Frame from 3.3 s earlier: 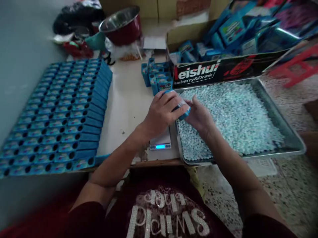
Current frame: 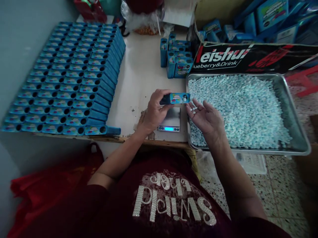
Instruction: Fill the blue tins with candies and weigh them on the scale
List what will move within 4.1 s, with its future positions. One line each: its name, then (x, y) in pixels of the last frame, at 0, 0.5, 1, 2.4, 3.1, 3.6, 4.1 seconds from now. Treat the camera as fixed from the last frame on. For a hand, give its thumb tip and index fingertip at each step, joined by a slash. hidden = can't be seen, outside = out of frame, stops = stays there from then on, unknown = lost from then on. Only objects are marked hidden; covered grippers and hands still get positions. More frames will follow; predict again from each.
blue candy tin: (176, 99) (169, 113) (167, 115) (183, 102) (101, 121) hidden hidden
blue candy tin: (183, 68) (183, 68) (183, 68) (183, 68) (183, 68) (176, 64) hidden
left hand: (174, 103)/(172, 94) (166, 118)/(158, 100) (163, 108)/(162, 99) (178, 103)/(183, 97) (99, 121)/(109, 115) (117, 129)/(119, 125) (114, 134)/(119, 121)
right hand: (200, 99)/(198, 99) (215, 94)/(212, 98) (198, 108)/(199, 101) (190, 102)/(190, 99) (179, 95)/(177, 95) (175, 59)/(175, 59) unknown

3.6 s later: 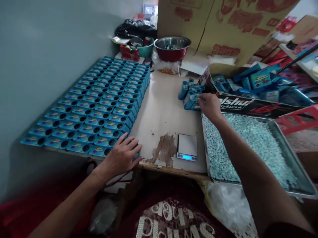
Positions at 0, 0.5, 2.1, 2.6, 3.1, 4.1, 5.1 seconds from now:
blue candy tin: (194, 101) hidden (192, 140) (191, 140) (220, 124) (190, 142) (193, 142)
left hand: (141, 154)/(142, 150) (140, 159)/(151, 147) (179, 145)/(176, 127) (192, 148)/(186, 128) (214, 126)/(220, 126) (190, 148)/(185, 134) (180, 149)/(178, 135)

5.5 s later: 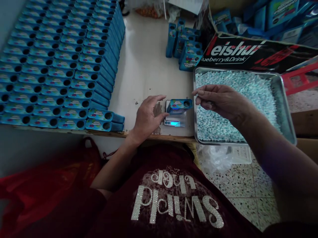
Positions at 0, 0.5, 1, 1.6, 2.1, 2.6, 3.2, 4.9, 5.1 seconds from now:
blue candy tin: (180, 106) (180, 106) (180, 106) (182, 106) (117, 107) (120, 111) (111, 107) stops
blue candy tin: (191, 60) (191, 60) (190, 58) (184, 77) (179, 109) (180, 108) (180, 108) (222, 81) (218, 84)
left hand: (168, 112)/(166, 98) (170, 111)/(170, 96) (171, 111)/(172, 92) (179, 111)/(183, 104) (120, 110)/(127, 100) (129, 119)/(131, 106) (168, 113)/(164, 94) (212, 80)/(220, 81) (207, 82)/(215, 77)
right hand: (193, 92)/(193, 96) (194, 97)/(191, 95) (196, 56)/(200, 56) (188, 77)/(192, 78) (184, 114)/(184, 109) (225, 93)/(232, 98) (206, 92)/(211, 96) unknown

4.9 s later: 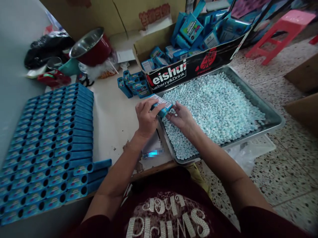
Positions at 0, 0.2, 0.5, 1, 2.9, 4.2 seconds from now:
blue candy tin: (162, 106) (163, 108) (142, 132) (142, 142) (141, 120) (133, 146)
left hand: (157, 107)/(165, 104) (156, 109)/(159, 103) (148, 136)/(140, 128) (131, 148)/(120, 138) (151, 128)/(156, 124) (117, 152)/(106, 144)

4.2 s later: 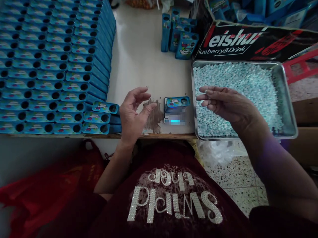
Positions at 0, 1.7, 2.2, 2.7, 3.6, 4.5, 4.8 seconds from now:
blue candy tin: (177, 104) (153, 81) (112, 96) (117, 101) (107, 98) stops
blue candy tin: (186, 46) (186, 46) (180, 57) (177, 106) (176, 106) (175, 105) (183, 101)
left hand: (156, 104)/(148, 90) (161, 91)/(161, 82) (115, 99)/(122, 91) (118, 104)/(124, 97) (133, 103)/(135, 92) (173, 115)/(171, 99) (177, 102)/(181, 95)
right hand: (204, 92)/(201, 91) (198, 52)/(198, 53) (178, 53)/(183, 60) (180, 108)/(178, 108) (215, 102)/(215, 98) (209, 100)/(209, 102) unknown

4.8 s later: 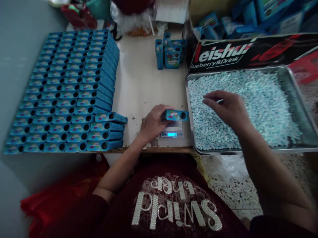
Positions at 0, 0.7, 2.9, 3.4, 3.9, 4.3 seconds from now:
blue candy tin: (175, 116) (194, 86) (174, 119) (111, 105) (109, 107) (108, 109)
blue candy tin: (173, 56) (173, 56) (173, 56) (173, 56) (173, 59) (176, 114)
left hand: (171, 116)/(175, 109) (190, 91)/(188, 83) (174, 126)/(178, 113) (113, 103)/(119, 99) (123, 111)/(127, 104) (107, 115)/(108, 106)

